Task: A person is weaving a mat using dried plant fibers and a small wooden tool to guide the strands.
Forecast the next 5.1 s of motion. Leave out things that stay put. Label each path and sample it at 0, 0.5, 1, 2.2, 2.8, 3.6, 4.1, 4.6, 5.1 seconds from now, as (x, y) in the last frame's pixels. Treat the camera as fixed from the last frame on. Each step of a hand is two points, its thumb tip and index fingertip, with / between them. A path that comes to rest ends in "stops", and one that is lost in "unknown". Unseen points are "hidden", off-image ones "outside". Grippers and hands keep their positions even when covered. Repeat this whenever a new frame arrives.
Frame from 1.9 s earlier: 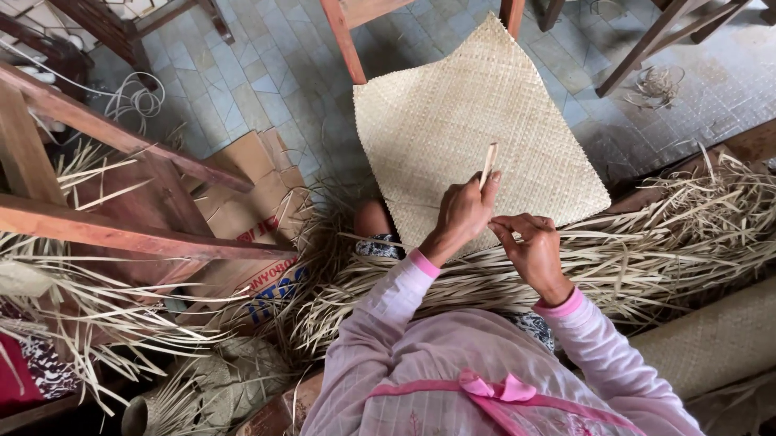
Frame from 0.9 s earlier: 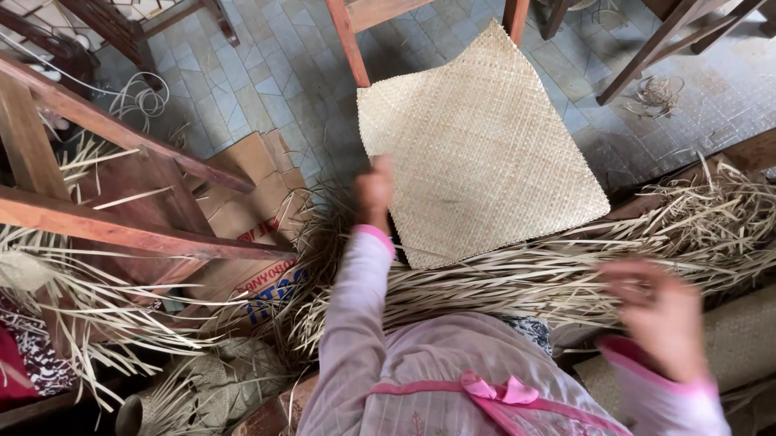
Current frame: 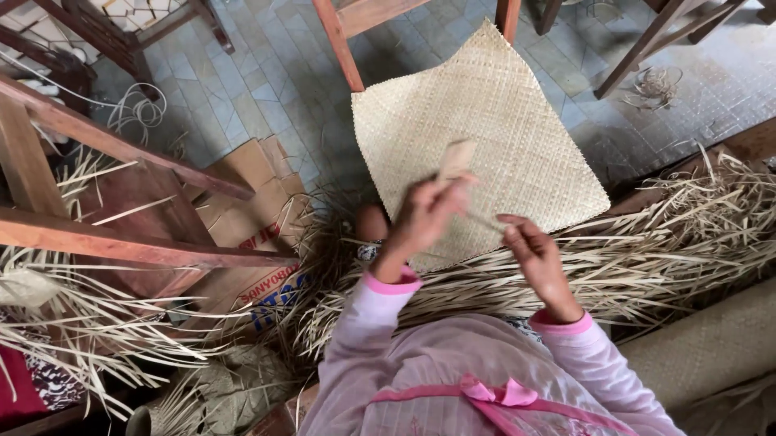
small flat wooden tool: (450, 173) (376, 194) (498, 215) (490, 268) (492, 210) (385, 160) (434, 181) (450, 196) (502, 211)
long dried fiber strip: (485, 222) (482, 215) (492, 230) (496, 253) (484, 238) (479, 255) (512, 202) (494, 218) (496, 242)
left hand: (462, 188)/(474, 188) (375, 196)/(373, 191) (511, 218)/(499, 215) (504, 263)/(501, 249) (507, 213)/(498, 217) (404, 155)/(396, 161) (447, 166)/(454, 184) (466, 185)/(471, 203) (516, 217)/(500, 226)
right hand: (507, 226)/(498, 222) (515, 230)/(505, 221) (485, 230)/(484, 236) (514, 240)/(507, 250) (493, 249)/(493, 259) (529, 286)/(515, 292) (527, 231)/(520, 243) (521, 240)/(522, 232) (496, 248)/(499, 245)

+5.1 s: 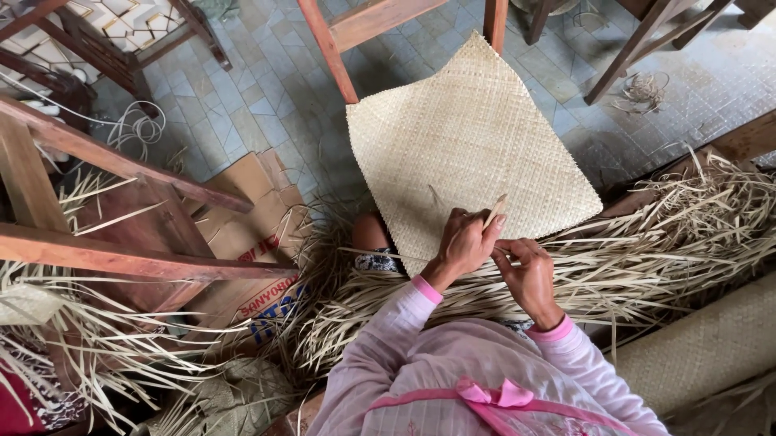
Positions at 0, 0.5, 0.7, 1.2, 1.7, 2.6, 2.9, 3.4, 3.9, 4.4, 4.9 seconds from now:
small flat wooden tool: (493, 214) (501, 219) (500, 222) (465, 197) (378, 169) (413, 179) (436, 194) (498, 216) (391, 178) (326, 177) (316, 175)
long dried fiber strip: (490, 246) (496, 251) (495, 254) (475, 241) (459, 211) (488, 204) (480, 222) (495, 249) (458, 231) (457, 232) (453, 214)
left hand: (507, 220)/(493, 230) (509, 228)/(494, 236) (510, 229)/(494, 237) (482, 197)/(470, 201) (392, 169)/(389, 170) (417, 182)/(413, 164) (451, 193)/(445, 213) (504, 222)/(491, 229) (404, 174)/(396, 175) (335, 172)/(335, 178) (320, 170)/(322, 180)
right hand: (490, 251)/(493, 248) (491, 254)/(494, 253) (491, 256)/(492, 254) (484, 259)/(486, 264) (504, 251)/(501, 247) (540, 245)/(535, 239) (525, 241)/(519, 231) (499, 255)/(500, 251) (524, 280)/(520, 278) (574, 273)/(572, 275) (597, 242)/(595, 246)

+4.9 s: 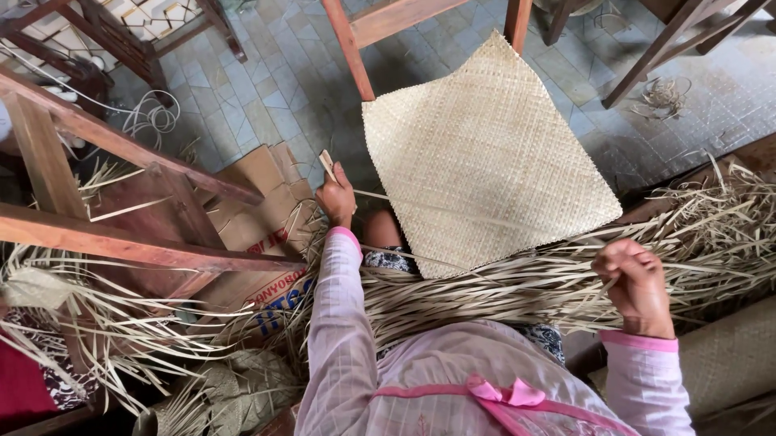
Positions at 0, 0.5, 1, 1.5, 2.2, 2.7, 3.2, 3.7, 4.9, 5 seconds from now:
small flat wooden tool: (330, 171) (424, 177) (464, 166) (504, 210) (367, 159) (460, 183) (469, 192) (493, 199) (469, 194) (437, 184)
long dried fiber strip: (467, 216) (494, 164) (500, 214) (504, 238) (495, 207) (476, 222) (496, 217) (500, 228) (481, 227) (476, 220)
left hand: (334, 166)/(335, 176) (439, 171)/(442, 175) (486, 175)/(473, 191) (519, 211)/(516, 213) (378, 157)/(377, 176) (476, 187)/(469, 200) (484, 194)/(483, 196) (514, 203)/(506, 206) (487, 197)/(476, 204) (456, 184)/(448, 196)
right hand: (615, 250)/(612, 254) (549, 237)/(549, 232) (532, 240)/(530, 237) (501, 244)/(503, 243) (575, 253)/(571, 250) (490, 229)/(484, 225) (519, 232)/(514, 228) (502, 239)/(498, 237) (494, 232)/(488, 232) (518, 236)/(511, 235)

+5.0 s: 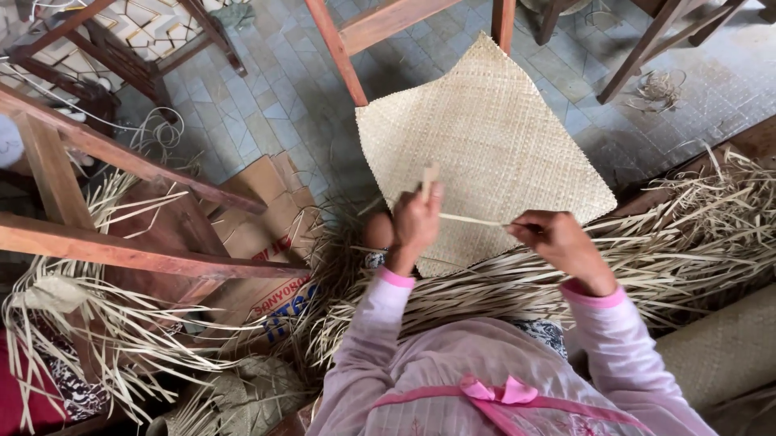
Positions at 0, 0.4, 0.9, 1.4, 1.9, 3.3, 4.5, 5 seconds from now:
small flat wooden tool: (428, 185) (449, 193) (465, 194) (362, 180) (443, 194) (447, 196) (382, 180) (501, 211)
long dried fiber strip: (468, 219) (485, 218) (481, 229) (466, 199) (475, 223) (491, 219) (473, 208) (488, 232)
left hand: (446, 184)/(440, 197) (464, 193)/(461, 199) (478, 198)/(469, 204) (376, 178)/(379, 189) (463, 197)/(454, 200) (450, 205)/(457, 191) (400, 159)/(404, 163) (512, 215)/(493, 220)
right hand: (509, 232)/(503, 232) (514, 234)/(507, 232) (491, 244)/(488, 246) (555, 228)/(549, 227) (510, 232)/(504, 229) (535, 232)/(531, 226) (501, 238)/(497, 247) (492, 241)/(500, 257)

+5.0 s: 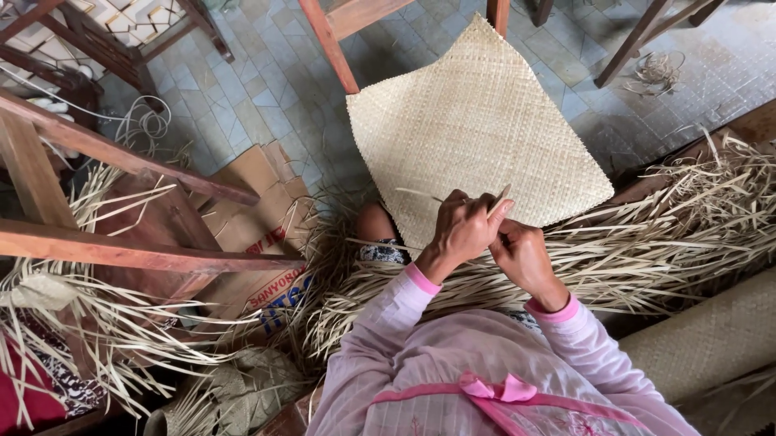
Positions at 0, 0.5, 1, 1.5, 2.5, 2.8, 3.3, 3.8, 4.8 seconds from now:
small flat wooden tool: (498, 202) (372, 146) (488, 243) (378, 158) (258, 351) (296, 310) hidden hidden hidden
long dried fiber strip: (485, 223) (460, 217) (462, 217) (460, 226) (480, 310) (466, 264) hidden hidden hidden
left hand: (509, 206)/(490, 211) (393, 147)/(387, 154) (493, 232)/(491, 239) (396, 153)/(397, 167) (251, 358)/(260, 342) (290, 332)/(293, 299) (392, 272)/(401, 261) (401, 285)/(410, 273) (428, 305)/(428, 294)
right hand: (488, 231)/(497, 248) (498, 246)/(489, 251) (491, 234)/(492, 247) (515, 230)/(507, 236) (695, 238)/(686, 228) (652, 217)/(653, 225) (596, 219)/(599, 213) (556, 219)/(559, 211) outside

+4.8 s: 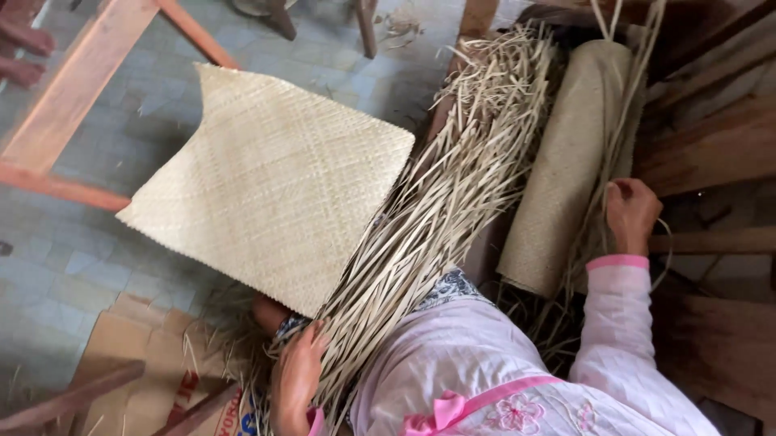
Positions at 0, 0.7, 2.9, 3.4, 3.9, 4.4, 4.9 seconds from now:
small flat wooden tool: hidden hidden hidden hidden (322, 282) (336, 288) (378, 306)
long dried fiber strip: (628, 103) (641, 125) (408, 166) (344, 207) (237, 275) (307, 229) (317, 216)
left hand: (321, 335)/(320, 323) (313, 296)/(308, 279) unknown
right hand: (610, 186)/(613, 184) (613, 159)/(616, 159) (652, 181)/(660, 178) unknown

